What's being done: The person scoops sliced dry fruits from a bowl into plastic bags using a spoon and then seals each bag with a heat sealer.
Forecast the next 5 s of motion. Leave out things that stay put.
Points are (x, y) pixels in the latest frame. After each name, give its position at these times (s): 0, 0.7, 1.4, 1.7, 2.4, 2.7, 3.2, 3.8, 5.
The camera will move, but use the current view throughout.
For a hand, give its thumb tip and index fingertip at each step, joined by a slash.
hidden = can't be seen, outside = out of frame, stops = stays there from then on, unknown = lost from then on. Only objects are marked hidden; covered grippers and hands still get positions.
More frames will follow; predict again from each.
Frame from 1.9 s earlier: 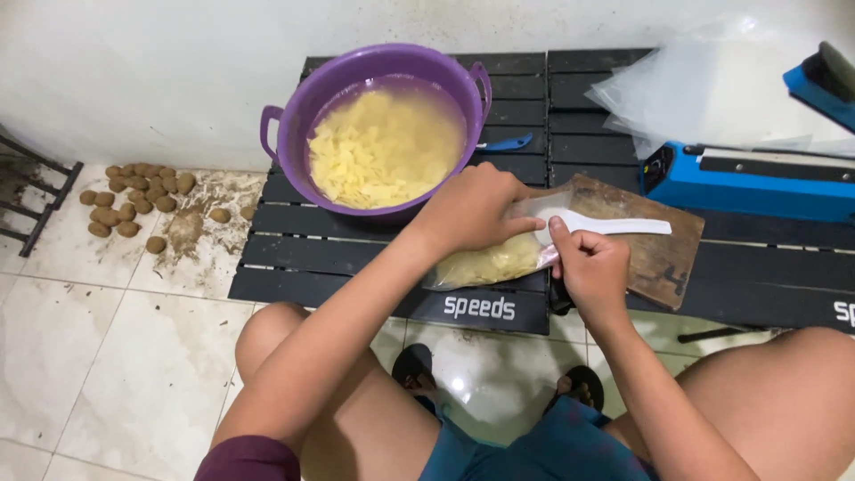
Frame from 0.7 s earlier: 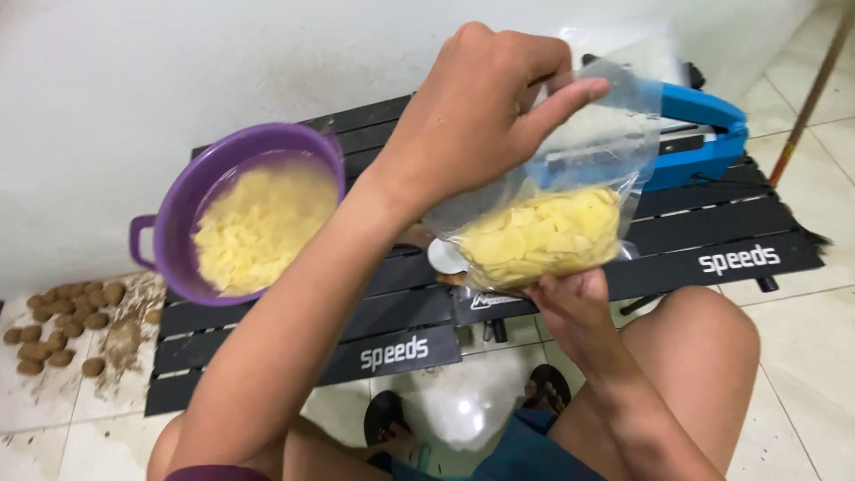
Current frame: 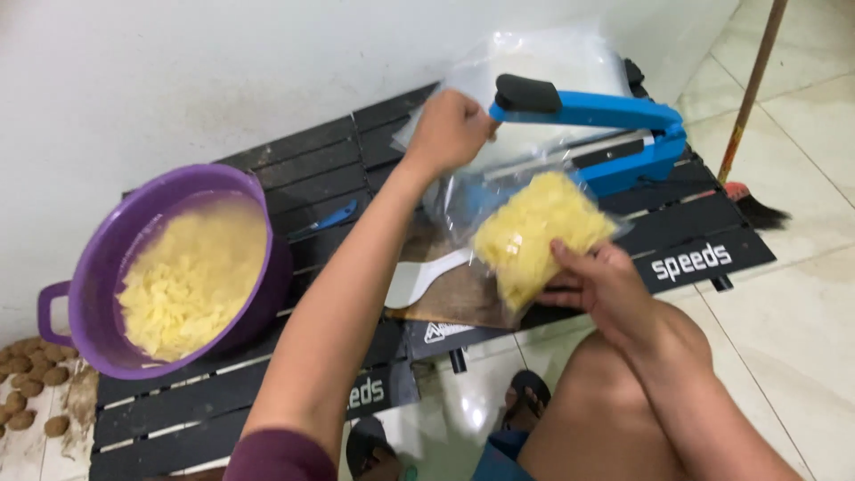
clear bag of yellow slices: (537, 230) (589, 197) (590, 189) (591, 193) (586, 197) (586, 198) (548, 225) stops
blue heat sealer: (601, 150) (601, 150) (601, 150) (601, 150) (588, 144) (587, 143) (594, 140) (561, 159) (550, 160)
left hand: (491, 119)/(490, 147) (586, 101)/(526, 101) (506, 81)/(485, 90) unknown
right hand: (556, 248)/(548, 238) (601, 209)/(596, 205) (601, 202)/(594, 200) (600, 202)/(593, 201) (597, 202)/(589, 203) (599, 214)/(607, 214) (535, 164)/(523, 128) (572, 169)/(528, 134) (546, 168)/(526, 141)

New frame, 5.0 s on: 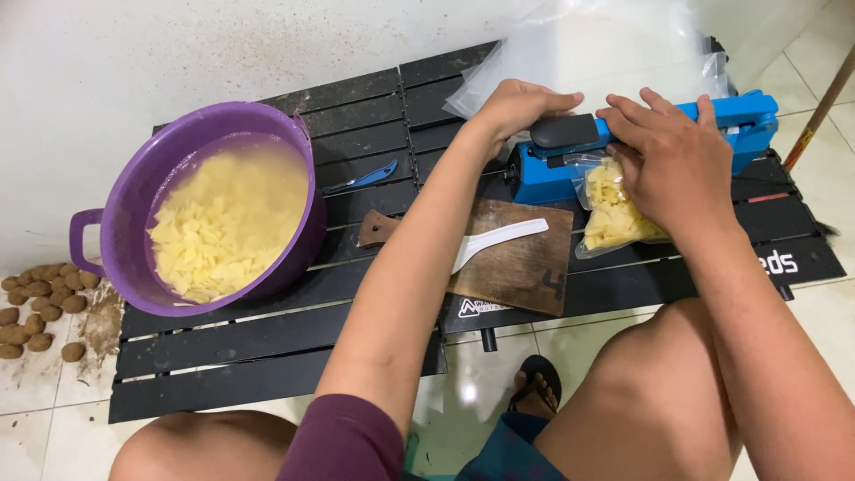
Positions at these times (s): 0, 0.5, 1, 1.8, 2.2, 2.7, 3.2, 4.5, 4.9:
clear bag of yellow slices: (611, 203) (616, 209) (623, 210) (655, 189) (650, 189) (642, 193) (637, 192) stops
blue heat sealer: (617, 138) (617, 143) (623, 140) (669, 116) stops
left hand: (582, 96)/(571, 109) (609, 198)/(572, 189) (611, 157)/(598, 186) (612, 138)/(605, 159) (608, 145)/(604, 139) (596, 143)/(604, 130) (599, 150)/(594, 137) (590, 155)/(589, 147) (588, 151)/(588, 143)
right hand: (616, 146)/(600, 112) (618, 144)/(605, 114) (620, 144)/(608, 113) (724, 137)/(755, 140) (711, 137)/(744, 143) (721, 136)/(712, 122) (726, 145)/(721, 139) (716, 147)/(715, 147) (719, 141)/(718, 140)

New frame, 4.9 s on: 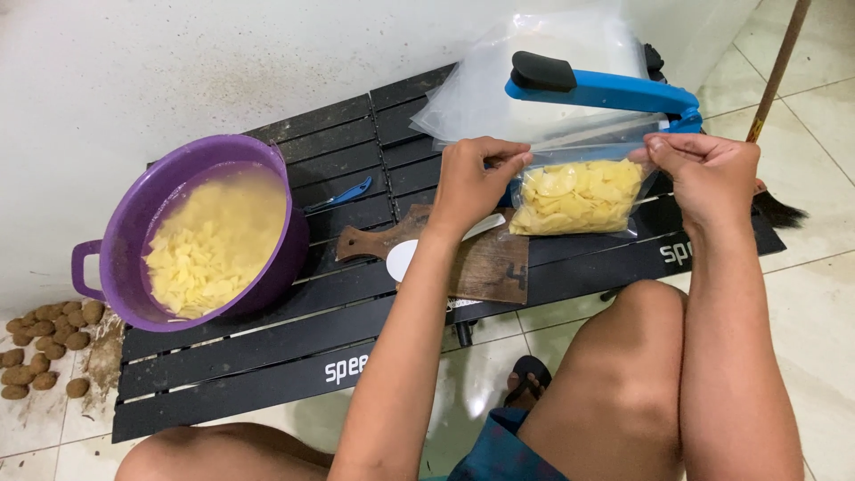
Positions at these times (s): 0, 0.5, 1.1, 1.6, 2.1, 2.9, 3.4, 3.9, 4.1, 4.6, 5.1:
left hand: (530, 156)/(531, 149) (531, 138)/(530, 138) (530, 142)/(528, 142) (530, 146)/(526, 147) (529, 140)/(528, 141) (531, 151)/(528, 143) (532, 159)/(528, 149) stops
right hand: (647, 139)/(648, 138) (641, 126)/(638, 128) (639, 124)/(636, 125) (635, 124)/(633, 125) (636, 123)/(633, 125) (642, 126)/(640, 127) (645, 128)/(642, 126) (637, 148)/(644, 130) (640, 147)/(645, 136) (642, 139)/(650, 123) (652, 130)/(657, 133)

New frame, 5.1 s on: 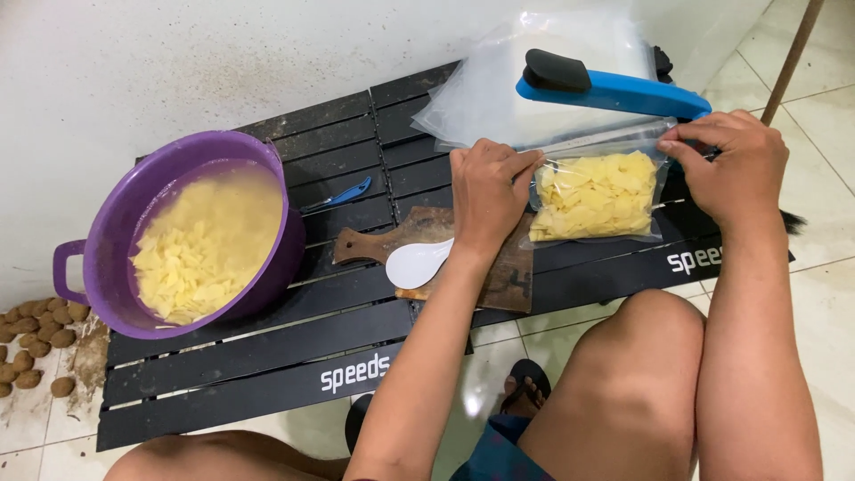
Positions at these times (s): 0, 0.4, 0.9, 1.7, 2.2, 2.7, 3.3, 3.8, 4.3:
clear bag of yellow slices: (596, 190) (596, 191) (592, 190) (593, 193) (594, 190) (600, 191) (597, 188) (567, 172) (444, 113)
blue heat sealer: (607, 119) (606, 119) (595, 131) (596, 134) (592, 132) (590, 135) (596, 130) (560, 172) (560, 172)
left hand: (539, 161)/(539, 159) (538, 162)/(539, 158) (529, 154)/(529, 168) (535, 153)/(520, 170) (536, 156)/(532, 139) (537, 159)/(532, 148) (537, 159)/(525, 156) (501, 145)/(490, 153) (355, 59)/(364, 71)
right hand: (663, 135)/(668, 138) (665, 134)/(671, 139) (667, 138)/(668, 147) (674, 142)/(672, 152) (671, 143)/(671, 153) (670, 136)/(674, 138) (674, 131)/(676, 141) (659, 113)/(658, 119) (520, 46)/(532, 57)

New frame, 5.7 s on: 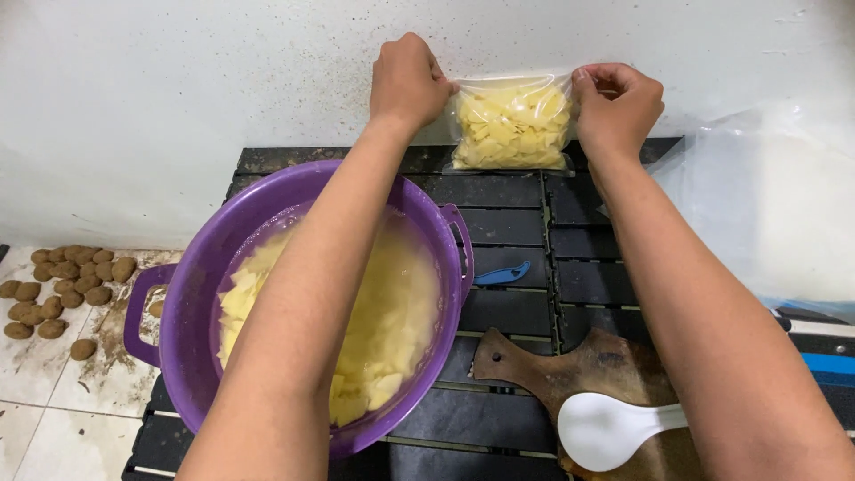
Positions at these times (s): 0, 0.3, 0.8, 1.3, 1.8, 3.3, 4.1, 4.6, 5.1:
white plastic spoon: (621, 428) (621, 428) (621, 428) (621, 428) (621, 428) (633, 438) (640, 462) stops
empty clear plastic bag: hidden hidden hidden hidden hidden hidden outside (589, 465) (593, 475)
left hand: (455, 86)/(433, 94) (441, 82)/(423, 95) (498, 107)/(471, 130) outside outside (730, 227)/(711, 221) outside outside/(454, 474) outside
right hand: (580, 71)/(577, 75) (578, 69)/(604, 72) (525, 153)/(550, 135) (597, 356)/(597, 339) (701, 449)/(689, 418) (755, 473)/(731, 444) outside/(598, 425) (734, 415)/(732, 386) (739, 436)/(718, 397)

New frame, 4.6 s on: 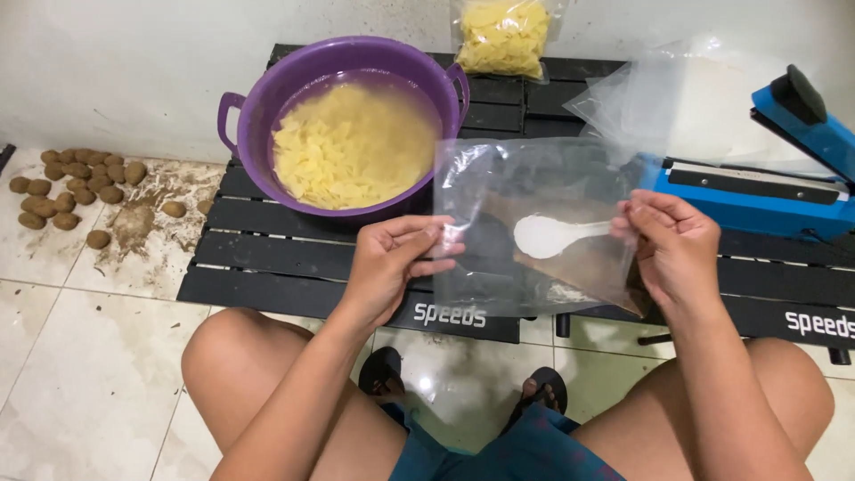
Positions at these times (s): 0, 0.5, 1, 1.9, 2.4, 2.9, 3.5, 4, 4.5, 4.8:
white plastic spoon: (568, 234) (568, 234) (568, 234) (568, 234) (568, 234) (568, 234) (568, 234) (582, 232) (622, 253) (641, 253)
empty clear plastic bag: (534, 227) (536, 232) (550, 250) (574, 209) (566, 199) (565, 194) (589, 196) (582, 184) (540, 189) (541, 185)
left hand: (437, 232)/(450, 219) (444, 232)/(445, 228) (460, 248)/(434, 275) (623, 268)/(578, 264) (631, 259)/(594, 250) (610, 253)/(580, 258) (587, 193)/(563, 218) (580, 214)/(552, 230) (560, 230)/(531, 245) (566, 232)/(534, 244)
right hand: (628, 208)/(631, 197) (627, 214)/(620, 200) (635, 226)/(638, 212) (652, 196)/(664, 211) (624, 208)/(633, 227) (609, 215)/(622, 235) (609, 216)/(635, 229) (609, 238)/(611, 214) (670, 262)/(658, 255) (681, 265)/(696, 286)

